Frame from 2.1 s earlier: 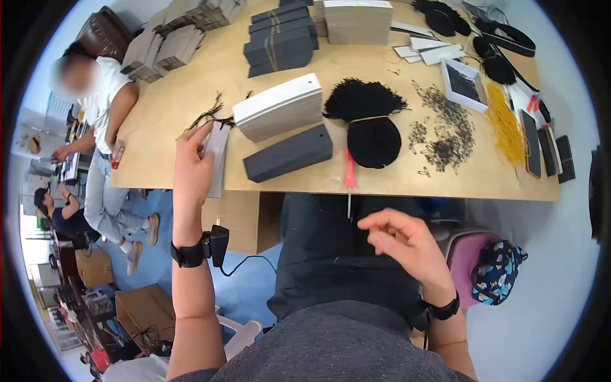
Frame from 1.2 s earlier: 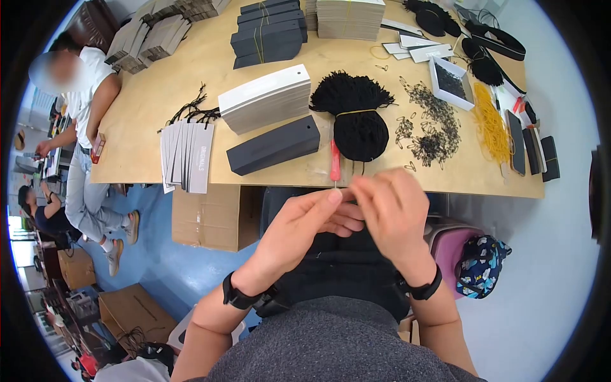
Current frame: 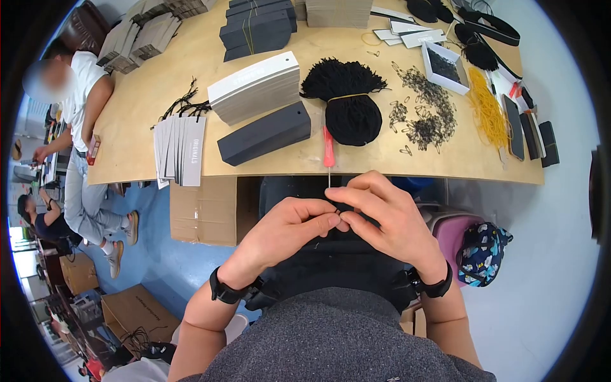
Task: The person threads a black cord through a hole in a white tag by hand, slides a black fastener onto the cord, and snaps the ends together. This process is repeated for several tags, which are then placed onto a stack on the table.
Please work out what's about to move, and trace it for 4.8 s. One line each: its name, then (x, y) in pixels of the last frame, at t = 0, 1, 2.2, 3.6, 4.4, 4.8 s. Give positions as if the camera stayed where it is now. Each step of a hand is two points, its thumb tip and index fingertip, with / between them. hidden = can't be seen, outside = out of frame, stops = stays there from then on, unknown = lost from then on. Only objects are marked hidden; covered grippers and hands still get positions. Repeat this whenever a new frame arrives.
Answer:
small black safety pin: hidden (403, 148) (340, 205) (338, 204) (340, 205) (335, 207)
left hand: (341, 218)/(346, 224) (333, 208)/(335, 206) (331, 209)/(335, 204) (330, 207)/(336, 208) (329, 213)/(334, 202) (329, 210)/(334, 207)
right hand: (345, 215)/(347, 204) (410, 154)/(414, 150) (344, 201)/(344, 216) (346, 210)/(348, 202) (345, 213)/(351, 209) (353, 206)/(352, 192)

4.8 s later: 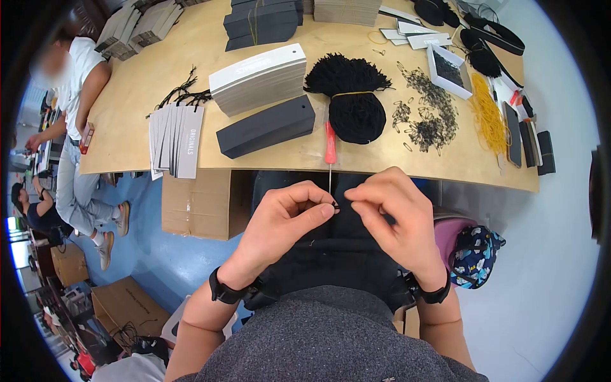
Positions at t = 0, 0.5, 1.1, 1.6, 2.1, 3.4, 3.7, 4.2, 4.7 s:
black cord: (336, 204) (334, 203) (333, 206) (334, 205) (336, 207) (338, 200) (343, 212) (355, 226) (340, 205)
small black safety pin: (337, 205) (335, 203) (335, 204) (335, 204) hidden hidden (344, 214) (381, 227) (342, 208)
left hand: (331, 209)/(336, 206) (326, 205)/(333, 205) (331, 213)/(330, 212) (326, 206)/(328, 207) (328, 204)/(333, 205) (332, 204)/(334, 198) (333, 217)/(340, 207) (311, 233)/(322, 222) (324, 209)/(330, 185)
right hand: (356, 205)/(356, 191) (350, 214)/(348, 199) (345, 218)/(344, 207) (353, 208)/(352, 193) (352, 212)/(348, 197) (345, 207)/(352, 202) (344, 224)/(350, 219) (384, 232)/(384, 232) (348, 213)/(348, 215)

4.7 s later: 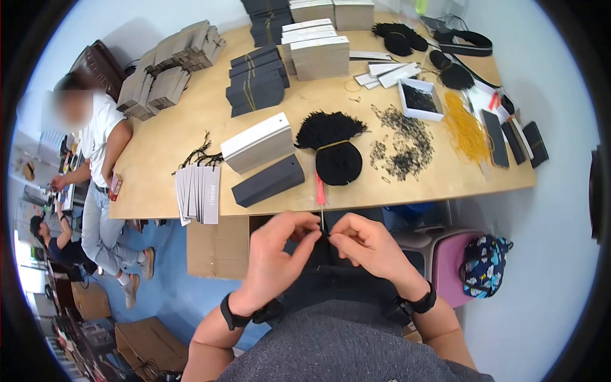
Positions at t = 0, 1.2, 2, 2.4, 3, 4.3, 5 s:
black cord: (325, 234) (344, 246) (364, 255) (340, 254) (344, 235) (319, 251) (337, 247)
white paper tag: (256, 133) (268, 172) (304, 231) (311, 231) (315, 225) (306, 250) (295, 275)
black paper tag: (267, 176) (280, 178) hidden hidden hidden hidden hidden
small black safety pin: (327, 236) (345, 245) (365, 254) (342, 253) hidden hidden hidden
left hand: (312, 238)/(313, 219) (280, 176)/(276, 157) (312, 242)/(309, 218) (316, 241)/(314, 217) (319, 232)/(320, 217) (309, 251)/(316, 242) (294, 276)/(307, 257)
right hand: (332, 239)/(334, 241) (349, 248)/(350, 246) (368, 258)/(370, 257) (346, 257)/(348, 254) (349, 234)/(350, 236) (325, 258)/(329, 247) (367, 221)/(366, 228)

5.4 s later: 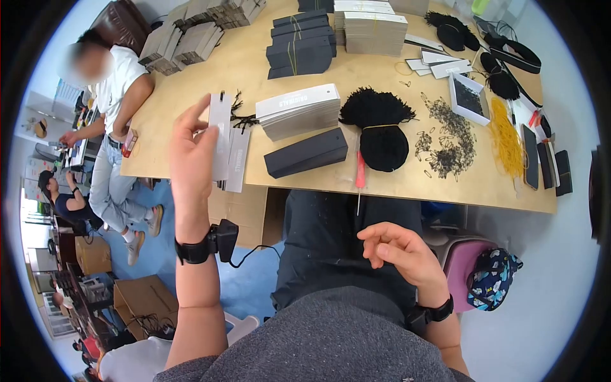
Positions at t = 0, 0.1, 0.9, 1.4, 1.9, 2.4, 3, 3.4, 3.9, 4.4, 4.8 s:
black cord: (222, 95) (214, 110) (228, 106) stops
white paper tag: (220, 134) (228, 143) (224, 161) stops
black cord: hidden hidden (384, 160) (363, 201) (371, 210) (374, 214) (364, 210) (367, 204) (369, 204) (370, 206) (368, 210)
small black safety pin: hidden hidden hidden hidden hidden hidden (428, 171) (412, 182) (376, 205) (372, 207) (366, 210)
left hand: (218, 136)/(215, 105) (222, 141)/(221, 112) (331, 218)/(342, 201) (366, 183)/(380, 187) (361, 213)/(371, 212) (369, 219)/(378, 217) (358, 208)/(361, 208) (360, 200)/(364, 203) (362, 204)/(366, 201) (363, 204)/(368, 205) (358, 209)/(363, 205)
right hand: (378, 247)/(361, 235) (379, 247)/(363, 236) (388, 167)/(391, 162) (349, 269)/(353, 261) (382, 214)/(384, 204) (377, 220)/(385, 213) (425, 183)/(431, 178) (418, 188)/(421, 185) (385, 199)/(387, 201) (376, 212)/(384, 198) (385, 212)/(391, 207)

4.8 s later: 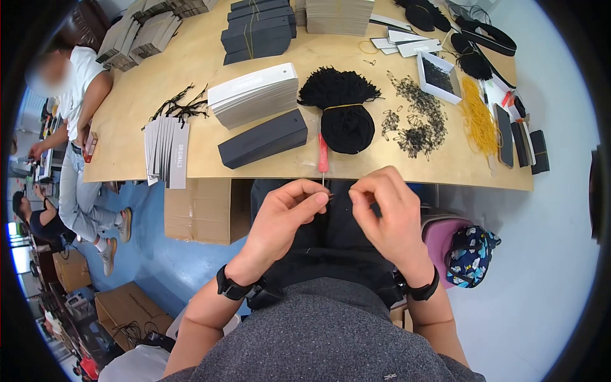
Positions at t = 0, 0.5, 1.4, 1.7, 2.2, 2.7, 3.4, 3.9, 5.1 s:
black cord: (333, 196) (340, 204) (347, 209) (340, 209) (330, 204) (326, 205) (326, 201) (339, 203) (343, 213)
small black safety pin: (331, 196) hidden hidden (342, 209) (332, 204) hidden hidden (351, 202) (345, 212)
left hand: (322, 196)/(328, 191) (331, 212)/(334, 200) (335, 214)/(342, 205) (333, 208)/(337, 203) (321, 201)/(328, 199) (323, 212)/(328, 211) (319, 203)/(322, 199) (315, 208)/(323, 202) (264, 82)/(259, 61)
right hand: (352, 197)/(359, 192) (343, 209)/(349, 205) (348, 215)/(355, 208) (345, 217)/(351, 206) (342, 211)/(344, 197) (337, 217)/(338, 206) (333, 209)/(338, 201) (358, 205)/(365, 199) (349, 214)/(351, 213)

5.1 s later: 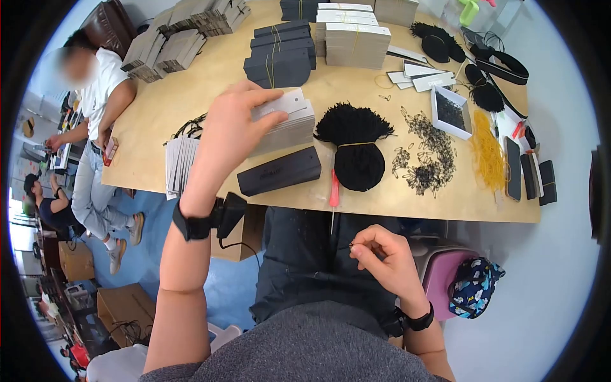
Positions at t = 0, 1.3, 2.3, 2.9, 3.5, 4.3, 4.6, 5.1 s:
black cord: (348, 246) (340, 255) (329, 255) (326, 262) (325, 254) (319, 265) (323, 264) (332, 254)
white paper tag: (273, 106) (319, 232) (309, 256) (313, 264) (309, 258) (307, 260) (310, 258) (308, 254)
black paper tag: (278, 166) (305, 238) (294, 259) (295, 256) (296, 252) (294, 254) (301, 252) (298, 248)
small black safety pin: (350, 245) (342, 255) hidden hidden hidden hidden hidden hidden
left hand: (283, 120)/(279, 98) (322, 241)/(325, 223) (312, 259)/(322, 251) (313, 267)/(321, 262) (310, 264)/(321, 256) (310, 266)/(322, 257) (311, 265)/(323, 255) (311, 258)/(323, 240)
right hand: (354, 247)/(356, 247) (344, 257)/(346, 255) (337, 261)/(337, 256) (333, 263)/(328, 256) (362, 236)/(360, 230) (335, 261)/(335, 261) (330, 269)/(329, 258) (339, 256)/(339, 252)

